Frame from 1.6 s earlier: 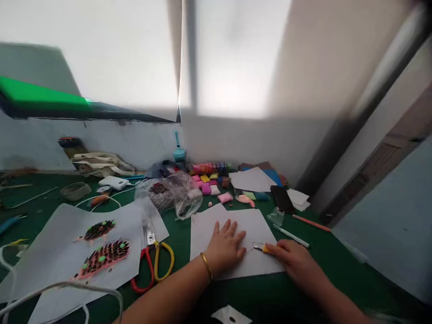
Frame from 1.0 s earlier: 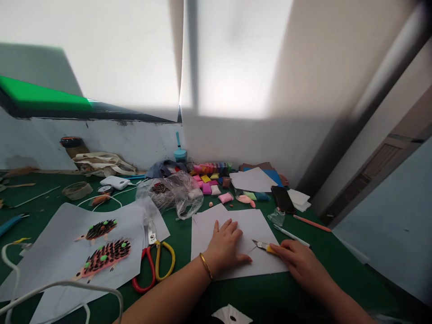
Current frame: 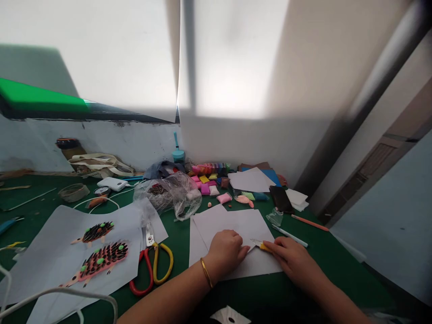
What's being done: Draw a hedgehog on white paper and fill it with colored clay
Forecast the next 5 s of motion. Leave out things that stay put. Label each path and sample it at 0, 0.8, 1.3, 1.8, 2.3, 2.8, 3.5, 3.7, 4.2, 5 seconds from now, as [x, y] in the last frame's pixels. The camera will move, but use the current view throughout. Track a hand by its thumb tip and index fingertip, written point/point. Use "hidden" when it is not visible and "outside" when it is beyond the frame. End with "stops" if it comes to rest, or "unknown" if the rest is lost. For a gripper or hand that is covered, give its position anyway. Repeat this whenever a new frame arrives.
yellow utility knife: [265, 247] [263, 244] [263, 244] [261, 245] [263, 244] [261, 243] [261, 244] [261, 247] [259, 245] [257, 243]
white paper half-sheet: [223, 233] [223, 235] [223, 235] [223, 235] [223, 235] [223, 235] [223, 238] [225, 243] stops
left hand: [248, 247]/[240, 249] [249, 248]/[244, 229] unknown
right hand: [275, 252]/[262, 243] [274, 249]/[262, 241] [273, 249]/[261, 241] [271, 249]/[259, 242] [272, 249]/[261, 241] [270, 248]/[260, 239] [270, 249]/[260, 241] [273, 254]/[261, 245] [268, 251]/[257, 241] [264, 249]/[254, 240]

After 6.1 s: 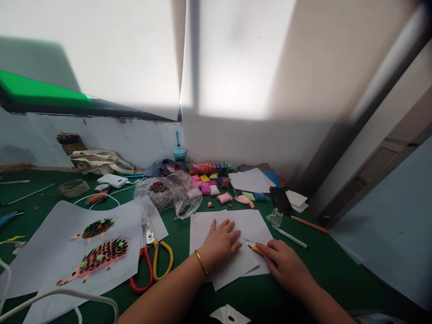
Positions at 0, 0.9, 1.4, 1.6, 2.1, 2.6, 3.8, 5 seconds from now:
yellow utility knife: [257, 248] [253, 244] [253, 241] [252, 241] [251, 243] [251, 241] [248, 231] [250, 234]
right hand: [267, 256]/[256, 245] [261, 250]/[251, 240] [260, 246]/[250, 236] [260, 246]/[251, 237] [258, 247]/[249, 238] [258, 246]/[249, 237] [255, 237]/[246, 228] [258, 240]/[250, 230]

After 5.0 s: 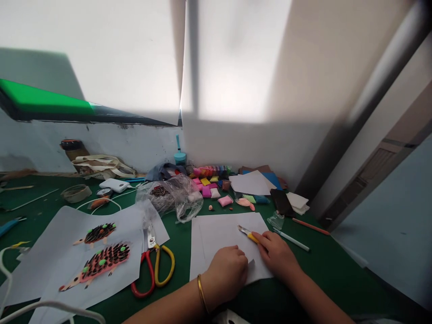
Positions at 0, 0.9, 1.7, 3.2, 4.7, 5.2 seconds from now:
yellow utility knife: [252, 237] [249, 238] [247, 235] [243, 230] [247, 214] [255, 212]
left hand: [247, 269]/[245, 273] [230, 237]/[227, 244] [235, 231]/[236, 219] unknown
right hand: [260, 243]/[252, 233] [255, 242]/[246, 234] [253, 239]/[245, 231] [252, 234]/[243, 226] [257, 220]/[251, 211] [259, 212]/[255, 212]

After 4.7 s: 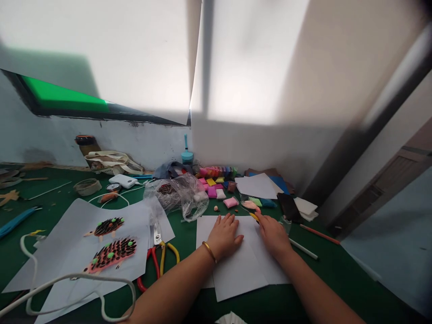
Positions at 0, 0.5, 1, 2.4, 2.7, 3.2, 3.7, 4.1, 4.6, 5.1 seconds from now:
yellow utility knife: [254, 216] [263, 215] [264, 215] [255, 215] [275, 213] [278, 220] stops
white paper half-sheet: [238, 256] [238, 256] [238, 256] [238, 256] [238, 256] [238, 255] [240, 254] [254, 255] [258, 256] [248, 252]
white paper half-sheet: [241, 269] [241, 269] [241, 269] [241, 269] [241, 269] [241, 269] [241, 269] [227, 271] [231, 276] [221, 263]
left hand: [243, 238]/[240, 223] [243, 238]/[240, 223] [243, 238]/[239, 223] [242, 237]/[240, 222] [242, 238]/[240, 223] [236, 231]/[239, 218] [231, 218]/[232, 217] [227, 242]/[222, 220] [224, 233]/[222, 224] [219, 230]/[221, 232]
right hand: [262, 223]/[256, 214] [264, 216]/[261, 215] [264, 218]/[260, 214] [261, 218]/[255, 211] [277, 215]/[274, 208] [261, 215]/[256, 209] [246, 234]/[247, 237] [266, 238]/[263, 239] [265, 241]/[263, 238] [256, 234]/[252, 231]

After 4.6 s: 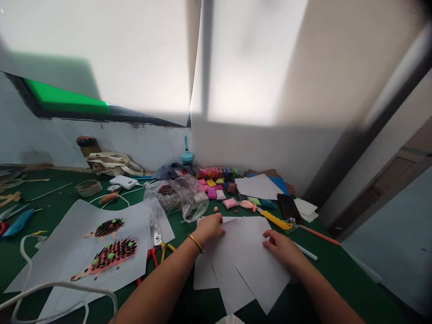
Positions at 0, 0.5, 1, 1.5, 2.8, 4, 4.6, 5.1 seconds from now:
white paper half-sheet: [257, 257] [247, 253] [239, 246] stops
white paper half-sheet: [230, 277] [221, 263] hidden hidden hidden hidden hidden hidden
white pen: [303, 249] [303, 249] [303, 249] [303, 249] [246, 250] [240, 238] [242, 237] [253, 244]
orange pencil: [320, 235] [320, 235] [320, 235] [320, 235] [320, 235] [315, 233] [284, 233] [273, 233]
left hand: [223, 234]/[222, 224] [219, 231]/[221, 233] [213, 238]/[215, 238] [239, 291]/[241, 258] [242, 251]/[235, 251] [229, 240]/[225, 242] [227, 237]/[230, 236] [241, 256]/[237, 258]
right hand: [265, 242]/[263, 238] [255, 235]/[251, 232] [261, 231]/[256, 220] [257, 232]/[255, 218] [249, 250]/[251, 262] [316, 236]/[313, 233] [281, 232]/[280, 233] [250, 232]/[250, 247]

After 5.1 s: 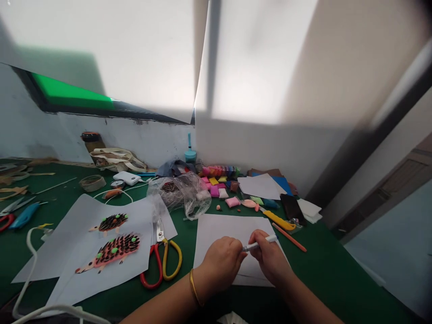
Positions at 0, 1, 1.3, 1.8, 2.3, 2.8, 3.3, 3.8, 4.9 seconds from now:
white pen: [259, 243] [297, 223] [281, 226] [281, 224] [283, 229] [274, 220] [269, 217] [265, 222] [244, 241]
small pen cap: hidden [229, 230] [217, 224] hidden hidden hidden hidden [212, 220] [212, 220]
left hand: [244, 255]/[240, 256] [229, 230]/[227, 234] [217, 225]/[216, 229] [215, 217]/[215, 229] [219, 218]/[218, 229] [211, 220]/[211, 222] [224, 243]/[223, 226] [223, 242]/[223, 228] [220, 235]/[223, 231]
right hand: [253, 231]/[253, 246] [294, 211]/[296, 224] [277, 217]/[275, 221] [278, 218]/[276, 218] [279, 224]/[276, 222] [271, 216]/[268, 212] [273, 214]/[269, 213] [261, 219]/[257, 215] [238, 236]/[234, 239]

